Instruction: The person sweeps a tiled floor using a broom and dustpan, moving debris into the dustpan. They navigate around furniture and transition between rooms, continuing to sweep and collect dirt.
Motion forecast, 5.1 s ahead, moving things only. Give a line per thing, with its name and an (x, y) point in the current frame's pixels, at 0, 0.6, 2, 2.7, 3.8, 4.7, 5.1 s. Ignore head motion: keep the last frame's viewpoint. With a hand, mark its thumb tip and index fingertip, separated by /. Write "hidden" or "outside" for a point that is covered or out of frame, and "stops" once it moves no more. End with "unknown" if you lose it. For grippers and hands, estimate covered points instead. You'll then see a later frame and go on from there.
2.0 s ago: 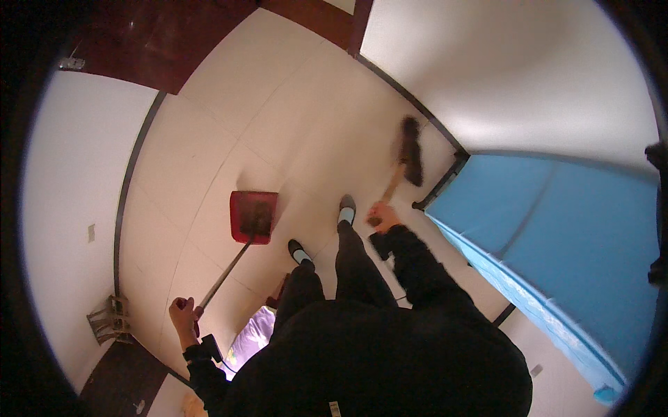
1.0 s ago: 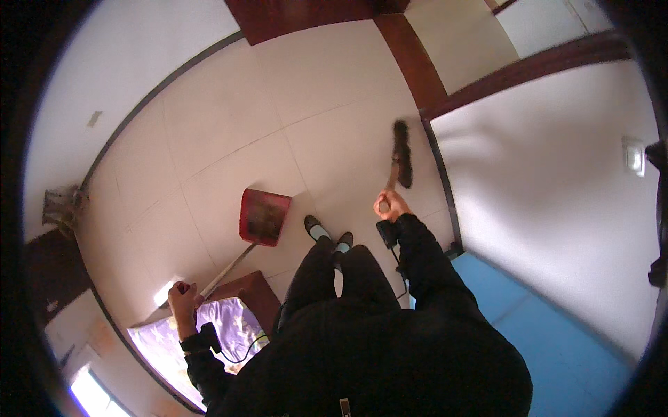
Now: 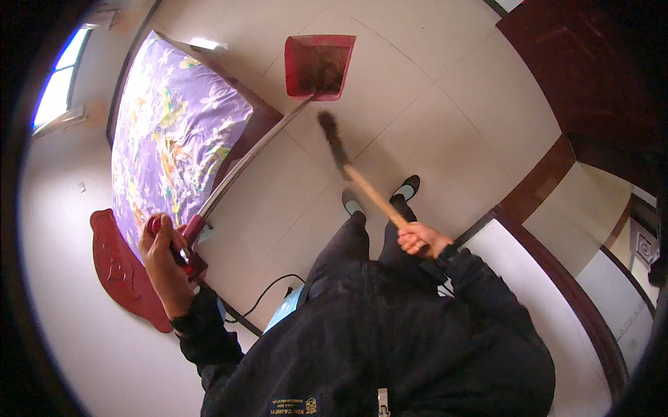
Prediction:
broom with wooden handle: (343, 164) (338, 149) (423, 45) outside outside (523, 29) (566, 55)
red long-handled dustpan: (318, 71) (309, 83) (334, 29) (394, 25) (460, 2) outside outside
left hand: (163, 218)/(172, 226) (186, 204)/(191, 209) (235, 85)/(228, 92) (269, 28)/(259, 27) outside outside outside
right hand: (399, 229)/(407, 232) (413, 178)/(403, 186) (484, 113)/(474, 113) (469, 33)/(460, 33) (489, 18)/(487, 22) (532, 86)/(530, 82) (551, 84)/(548, 81)

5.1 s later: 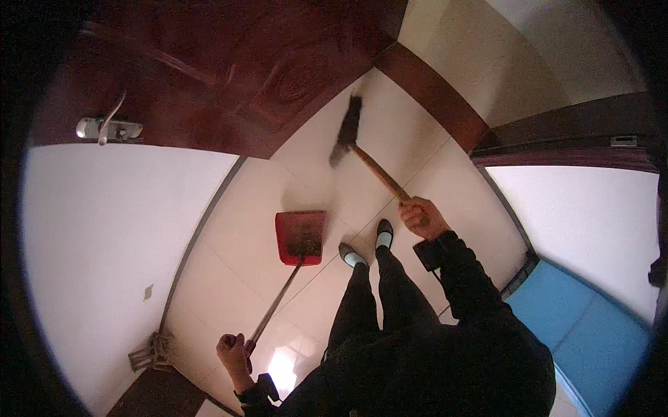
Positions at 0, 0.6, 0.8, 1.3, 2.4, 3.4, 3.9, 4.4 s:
broom with wooden handle: (351, 142) (388, 152) (399, 171) (393, 194) (519, 261) (455, 232) (438, 182) (461, 105)
red long-handled dustpan: (301, 240) (333, 226) (326, 228) (326, 230) (422, 178) (365, 148) (356, 144) (357, 129)
left hand: (242, 337)/(239, 344) (241, 329)/(238, 339) (230, 330)/(229, 340) (241, 327)/(238, 340) (312, 213)/(302, 218) (280, 169)/(267, 158) (269, 169)/(260, 160) (265, 169)/(252, 158)
right hand: (408, 199)/(405, 202) (429, 224)/(429, 230) (439, 248)/(443, 254) (468, 220)/(474, 224) (514, 324)/(513, 325) (444, 299)/(448, 307) (425, 202)/(428, 210) (474, 180)/(478, 185)

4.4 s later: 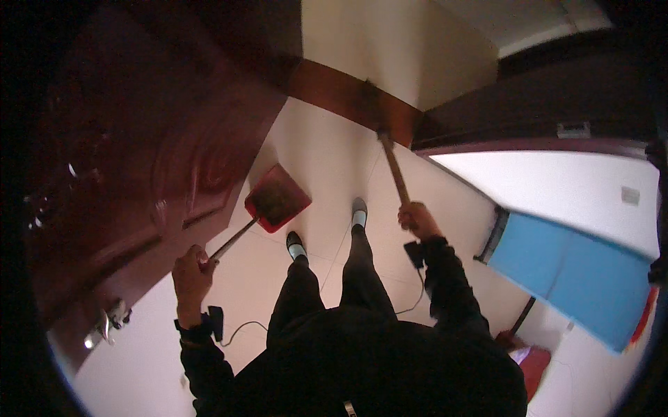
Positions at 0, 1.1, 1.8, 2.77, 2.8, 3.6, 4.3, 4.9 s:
broom with wooden handle: (382, 129) (328, 90) (307, 118) (392, 128) (389, 132) (308, 199) (327, 197) (338, 157)
red long-handled dustpan: (276, 199) (269, 193) (268, 198) (281, 200) (281, 201) (278, 228) (282, 234) (262, 239)
left hand: (214, 261)/(202, 258) (209, 280)/(198, 277) (211, 279)/(200, 276) (213, 270)/(202, 269) (214, 269)/(202, 269) (233, 255)/(220, 256) (257, 277)/(245, 280) (240, 289)/(230, 295)
right hand: (399, 207)/(403, 211) (371, 162)/(375, 162) (382, 163)/(388, 164) (406, 192)/(412, 200) (402, 198)/(409, 207) (385, 276)/(389, 277) (357, 281)/(360, 280) (375, 231)/(380, 234)

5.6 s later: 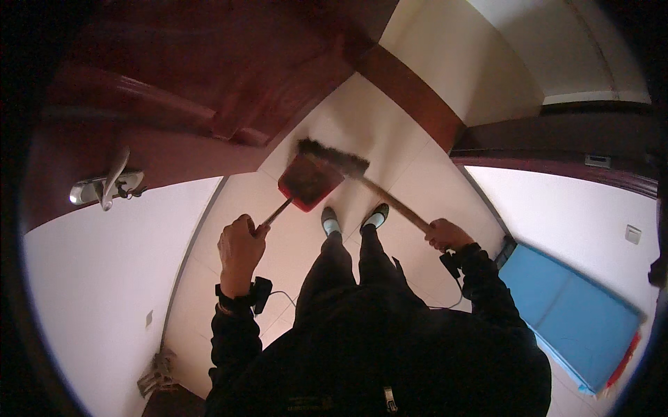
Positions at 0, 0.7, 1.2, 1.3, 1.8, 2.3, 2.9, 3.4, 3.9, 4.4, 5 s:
broom with wooden handle: (350, 170) (325, 168) (380, 205) (406, 218) (399, 219) (302, 211) (320, 178) (291, 205) (299, 176) (296, 215) (416, 207)
red long-handled dustpan: (309, 180) (281, 190) (282, 205) (279, 212) (247, 205) (232, 210) (224, 211) (228, 211) (228, 210) (251, 207) (353, 143)
left hand: (265, 228)/(252, 234) (231, 239)/(222, 247) (210, 249)/(204, 257) (206, 253)/(200, 262) (198, 239)/(190, 242) (202, 229)/(194, 232) (202, 228)/(194, 230) (203, 230)/(194, 232) (198, 236)/(190, 240) (198, 235)/(189, 236) (249, 150)/(239, 148)
right hand: (423, 233)/(429, 238) (378, 233)/(380, 231) (410, 290)/(412, 290) (416, 288)/(416, 290) (376, 244)/(374, 249) (331, 285)/(335, 287) (320, 251)/(322, 253) (332, 276)/(336, 279) (309, 248)/(312, 251) (331, 302)/(335, 304) (389, 271)/(390, 274)

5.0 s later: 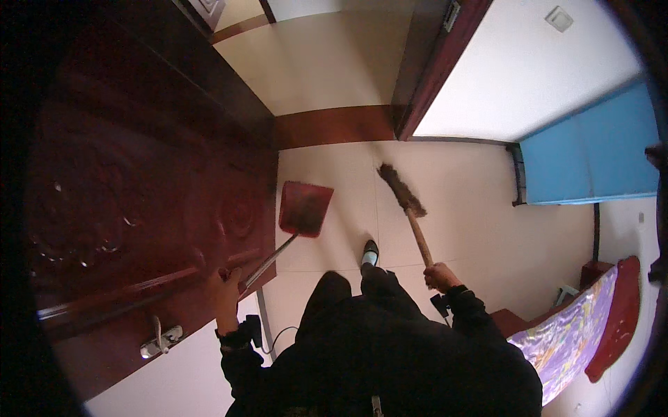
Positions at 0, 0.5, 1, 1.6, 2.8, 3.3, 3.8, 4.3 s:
broom with wooden handle: (407, 206) (343, 124) (280, 93) (356, 73) (396, 62) (408, 42) (404, 69) (419, 35)
red long-handled dustpan: (304, 211) (302, 151) (281, 128) (291, 106) (325, 35) (339, 27) stops
left hand: (238, 272)/(231, 274) (232, 212)/(222, 215) (231, 184)/(223, 190) (232, 148)/(225, 153) (264, 35)/(258, 33) (279, 15)/(273, 15) (280, 15)/(274, 17) (278, 22)/(273, 20)
right hand: (423, 274)/(426, 276) (385, 180)/(390, 183) (328, 104)/(328, 107) (390, 87)/(394, 88) (381, 60)/(379, 58) (414, 63)/(414, 65) (372, 79)/(375, 80) (423, 48)/(423, 50)

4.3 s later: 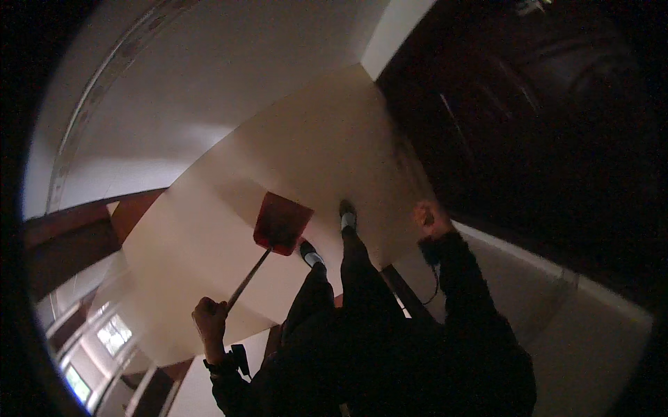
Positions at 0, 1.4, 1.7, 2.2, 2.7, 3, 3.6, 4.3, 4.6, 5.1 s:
broom with wooden handle: (405, 158) (320, 154) (276, 154) (290, 152) (339, 200) (388, 160) (310, 206) (369, 192) (288, 233) (349, 215)
red long-handled dustpan: (281, 224) (264, 215) (254, 221) (242, 236) (243, 253) (264, 248) (264, 248) (254, 247) (249, 255) (255, 251)
left hand: (224, 305)/(217, 310) (238, 312)/(228, 318) (241, 311)/(230, 318) (242, 311)/(232, 318) (240, 300)/(231, 306) (229, 312)/(221, 317) (218, 300)/(211, 304) (219, 296)/(211, 300) (222, 293)/(213, 297) (222, 293)/(214, 294)
right hand: (421, 203)/(422, 207) (386, 211)/(388, 211) (366, 190)/(368, 187) (379, 172)/(380, 168) (408, 249)/(415, 255) (400, 219)/(402, 222) (355, 283)/(358, 281) (354, 255)/(358, 257) (345, 294)/(349, 298) (383, 288)/(383, 294)

